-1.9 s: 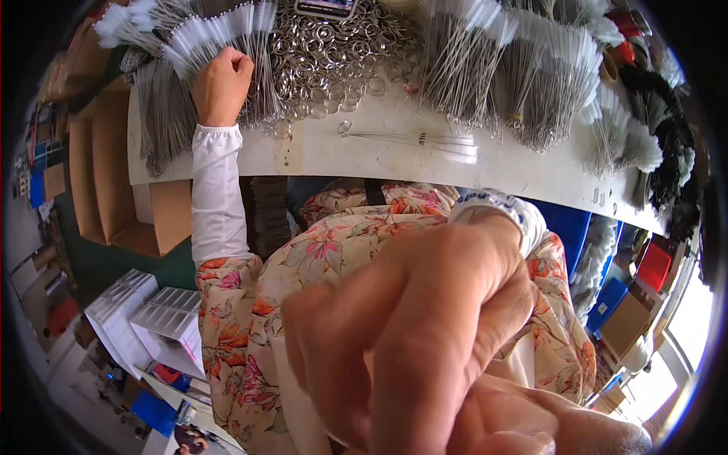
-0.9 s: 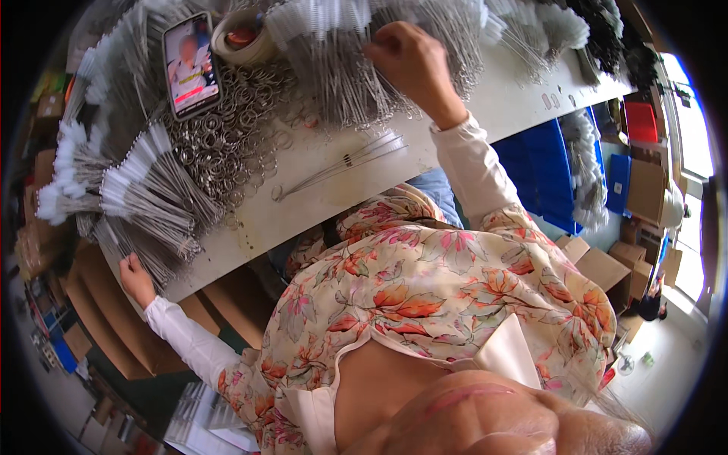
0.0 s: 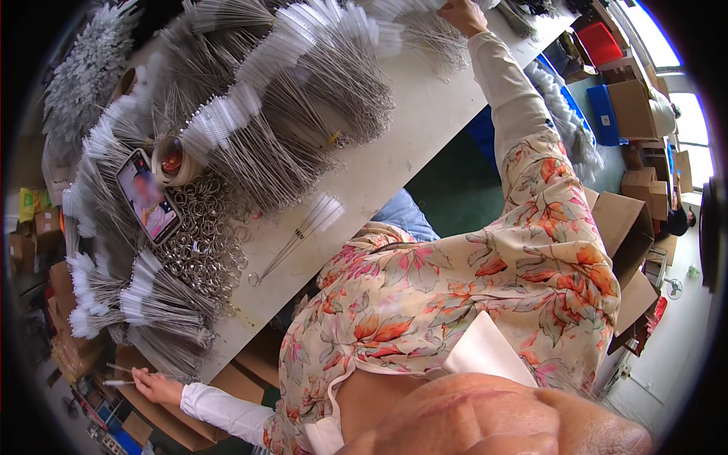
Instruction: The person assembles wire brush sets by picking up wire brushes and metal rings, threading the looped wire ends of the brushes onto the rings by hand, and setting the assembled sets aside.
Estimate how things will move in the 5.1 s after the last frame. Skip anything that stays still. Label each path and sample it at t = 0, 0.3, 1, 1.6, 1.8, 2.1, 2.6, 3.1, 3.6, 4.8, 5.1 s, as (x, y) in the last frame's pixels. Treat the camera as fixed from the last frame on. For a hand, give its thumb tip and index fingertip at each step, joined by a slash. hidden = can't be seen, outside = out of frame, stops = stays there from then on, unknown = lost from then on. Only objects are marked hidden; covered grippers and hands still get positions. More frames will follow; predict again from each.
white wire brush set: (301, 233) (301, 233) (301, 233) (301, 233) (301, 233) (301, 233) (305, 223) (308, 215) (299, 228) (234, 262) (237, 257)
metal ring: (254, 280) (254, 280) (254, 280) hidden hidden hidden hidden (254, 272) (239, 283) (206, 296) (206, 288)
bunch of white wire brushes: (123, 378) (120, 374) (152, 285) (191, 314) (278, 280) (260, 228) (304, 291) (374, 205) (307, 237) (221, 291) (225, 284)
left hand: (138, 373)/(134, 368) (142, 376)/(134, 365) (174, 320)/(179, 299) (194, 268)/(188, 263) (251, 244)/(235, 239) (253, 272)/(169, 277) (304, 301)/(285, 292) (254, 274)/(250, 278) (235, 287)/(233, 278) (198, 299)/(182, 283) (195, 295)/(197, 277)
right hand: (441, 10)/(446, 11) outside outside (224, 233)/(204, 212) (235, 194)/(222, 207) (243, 216)/(236, 230) (298, 286)/(303, 287) (332, 233)/(327, 231) (269, 279)/(265, 275) (226, 297)/(222, 289) (228, 290)/(224, 284)

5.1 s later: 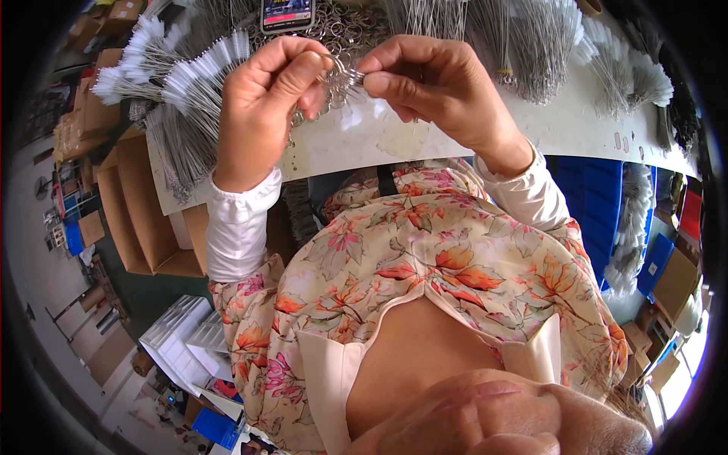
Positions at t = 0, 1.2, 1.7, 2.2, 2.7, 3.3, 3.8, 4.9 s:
white wire brush set: (355, 86) (233, 217) (279, 188) hidden hidden hidden hidden hidden
metal ring: (334, 69) (217, 184) hidden hidden hidden hidden hidden hidden
bunch of white wire brushes: (364, 80) (224, 226) (273, 197) hidden hidden hidden hidden hidden
white wire brush set: hidden hidden hidden hidden hidden (129, 19) outside (100, 101)
left hand: (317, 64)/(330, 54) (200, 189)/(218, 181) (310, 166)/(307, 161) (245, 209)/(254, 199) (185, 40)/(178, 42) (151, 16)/(151, 21) outside (112, 111)/(137, 94)
right hand: (370, 84)/(360, 79) (342, 122)/(334, 113) (357, 141)/(352, 136) (341, 140)/(334, 136) outside outside outside outside

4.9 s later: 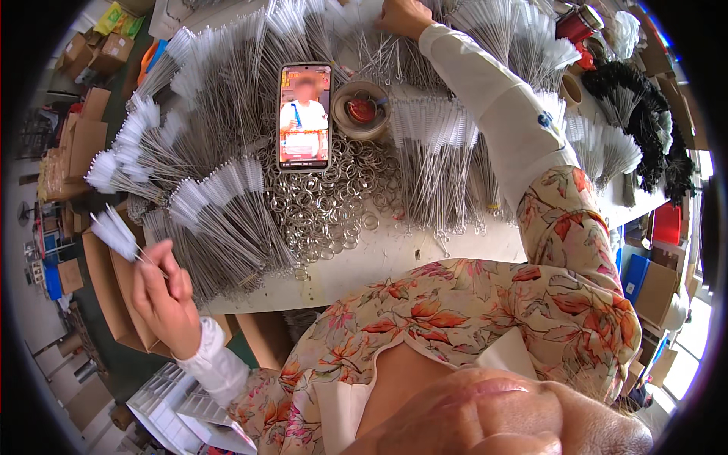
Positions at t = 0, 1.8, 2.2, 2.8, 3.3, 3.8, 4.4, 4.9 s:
white wire brush set: (127, 243) (173, 302) (188, 290) (260, 208) (427, 218) (563, 236) (446, 278) (418, 233)
left hand: (146, 259)/(167, 239) (196, 317)/(206, 297) (213, 308)/(223, 291) (297, 252)/(315, 236) (478, 230)/(481, 225) (451, 282)/(457, 265) (428, 301)/(428, 293) (363, 217)/(360, 214)
right hand: (387, 15)/(390, 16) (582, 37)/(580, 35) (548, 56)/(555, 62) (625, 43)/(613, 33) (512, 226)/(494, 208) (527, 245)/(527, 241) (444, 299)/(447, 304) (429, 261)/(426, 255)

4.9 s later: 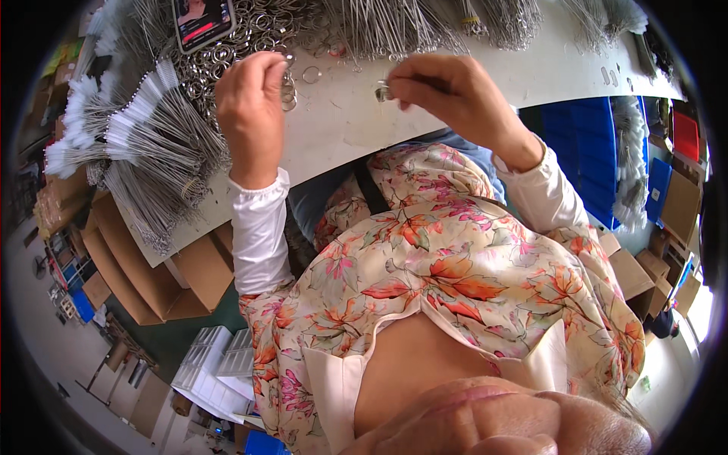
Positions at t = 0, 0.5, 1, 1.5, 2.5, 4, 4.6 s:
white wire brush set: (392, 90) (440, 101) (421, 101) (324, 116) (377, 89) stops
metal ring: (286, 59) (338, 111) (317, 129) (313, 119) (295, 137) stops
left hand: (291, 65)/(284, 61) (318, 112)/(324, 94) (316, 142)/(305, 107) (302, 133)/(282, 109) (168, 115)/(166, 122) (135, 196)/(136, 200) (130, 198)/(130, 204)
right hand: (396, 90)/(391, 88) (362, 145)/(349, 135) (349, 166)/(343, 152) (319, 115)/(318, 119) outside (551, 4)/outside (597, 2)/(598, 7)

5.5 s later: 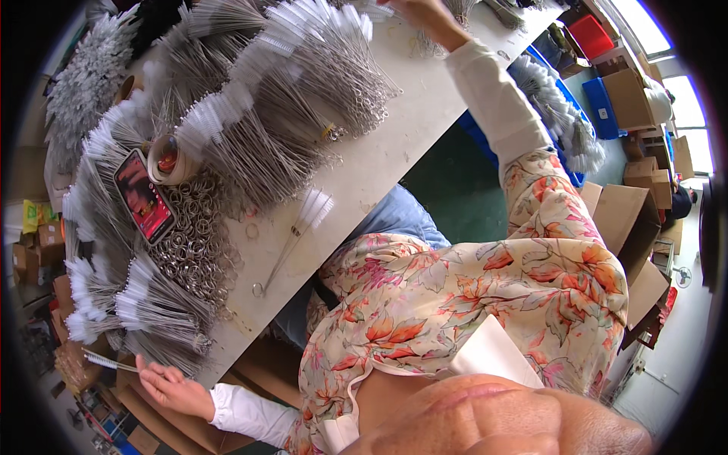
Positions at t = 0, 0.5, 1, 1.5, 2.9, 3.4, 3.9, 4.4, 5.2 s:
white wire brush set: (296, 231) (296, 231) (296, 231) (296, 231) (295, 252) (291, 295) (295, 293) (288, 290) (293, 287)
metal ring: (258, 290) (258, 290) (258, 290) (258, 290) (258, 300) (266, 314) (248, 301) (245, 296) (246, 306)
bunch of white wire brushes: (114, 364) (164, 301) (276, 280) (440, 95) (332, 231) (327, 267) (251, 285) (250, 280) (268, 287)
left hand: (142, 370)/(136, 354) (194, 323)/(203, 298) (270, 228)/(260, 225) (337, 237)/(326, 220) (259, 298)/(261, 299) (265, 311)/(259, 301) (257, 301)/(235, 294) (251, 299)/(232, 285) (233, 302)/(237, 289)
right hand: (389, 2)/(385, 6) outside (298, 190)/(281, 184) (386, 156)/(387, 155) (307, 273)/(305, 270) (304, 298)/(298, 294) (253, 291)/(255, 290) (250, 280)/(254, 282) (272, 292)/(269, 284)

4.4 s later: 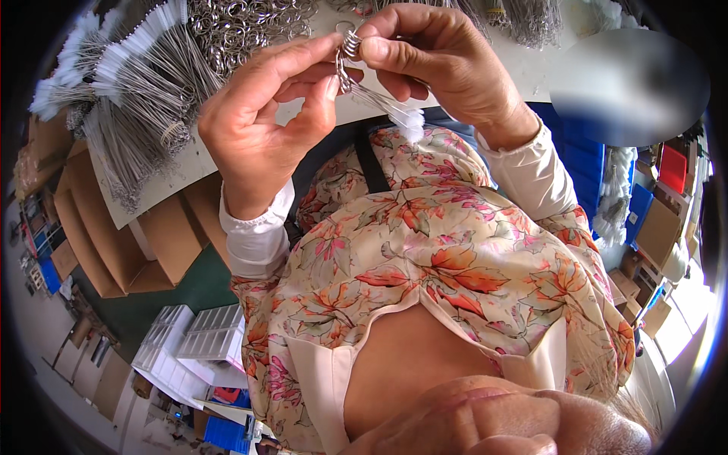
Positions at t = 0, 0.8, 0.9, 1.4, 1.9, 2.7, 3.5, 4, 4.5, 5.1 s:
white wire brush set: (381, 102) (377, 108) (375, 112) (338, 159) (223, 211) (233, 176) hidden hidden hidden hidden
metal ring: (344, 59) (315, 81) (317, 84) (279, 127) (189, 185) hidden hidden hidden hidden hidden
bunch of white wire brushes: (359, 48) (351, 84) (348, 86) (314, 119) (227, 212) (229, 175) hidden hidden hidden hidden
left hand: (327, 78)/(327, 38) (290, 71)/(308, 60) (298, 76)/(316, 65) (281, 127)/(290, 105) (160, 173)/(182, 159) (279, 144)/(272, 135) (122, 25)/(119, 39) unknown
right hand: (366, 45)/(357, 57) (356, 91)/(349, 84) (356, 92)/(348, 84) (325, 126)/(314, 119) (289, 133)/(282, 125) (356, 117)/(351, 116) outside unknown

